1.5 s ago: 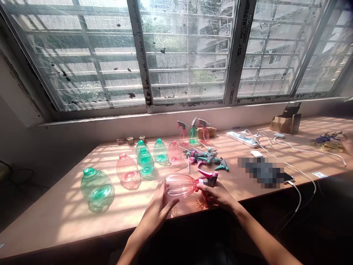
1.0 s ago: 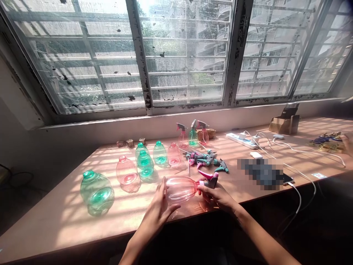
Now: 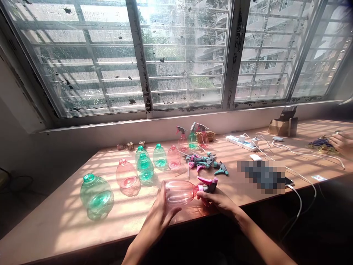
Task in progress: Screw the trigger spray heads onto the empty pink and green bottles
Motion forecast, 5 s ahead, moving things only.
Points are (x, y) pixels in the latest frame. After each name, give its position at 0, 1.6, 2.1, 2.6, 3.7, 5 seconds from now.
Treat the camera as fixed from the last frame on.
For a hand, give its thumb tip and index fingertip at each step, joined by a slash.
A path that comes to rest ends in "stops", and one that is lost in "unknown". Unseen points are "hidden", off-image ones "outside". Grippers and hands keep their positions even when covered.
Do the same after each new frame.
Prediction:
pink translucent bottle: (180, 192) (184, 191) (175, 188) (176, 185) stops
pink and grey trigger spray head: (210, 185) (212, 181) (201, 178) (202, 178) (205, 181) (205, 181)
right hand: (197, 193)/(199, 197) (200, 184)/(204, 188) (191, 180)/(196, 187) (190, 178)/(195, 187) (191, 182)/(194, 189) (191, 181)/(194, 190)

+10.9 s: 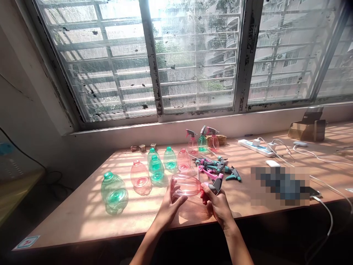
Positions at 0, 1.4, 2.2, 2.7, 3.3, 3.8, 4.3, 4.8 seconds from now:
right hand: (201, 184)/(202, 195) (202, 184)/(203, 193) (202, 184)/(202, 194) (202, 184)/(203, 191) (201, 184)/(203, 188) stops

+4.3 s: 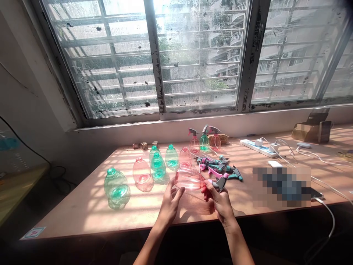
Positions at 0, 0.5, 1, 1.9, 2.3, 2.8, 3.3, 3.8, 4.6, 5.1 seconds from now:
left hand: (184, 186)/(179, 175) (184, 187)/(178, 175) (184, 186)/(177, 177) (182, 185)/(177, 179) (184, 189)/(178, 177) (185, 192)/(178, 176) (187, 192)/(178, 178) (185, 192)/(177, 177) (182, 186)/(175, 177) (182, 187)/(176, 177)

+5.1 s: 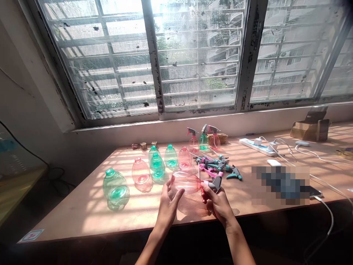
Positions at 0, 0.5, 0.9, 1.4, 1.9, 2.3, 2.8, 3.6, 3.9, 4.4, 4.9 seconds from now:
right hand: (201, 184)/(203, 183) (201, 185)/(203, 184) (202, 184)/(203, 183) (203, 183)/(204, 185) (204, 183)/(204, 186) (204, 183)/(204, 188) (205, 183)/(205, 186) (206, 183)/(206, 186) (204, 184)/(205, 188) (206, 183)/(206, 187) (208, 182)/(208, 188)

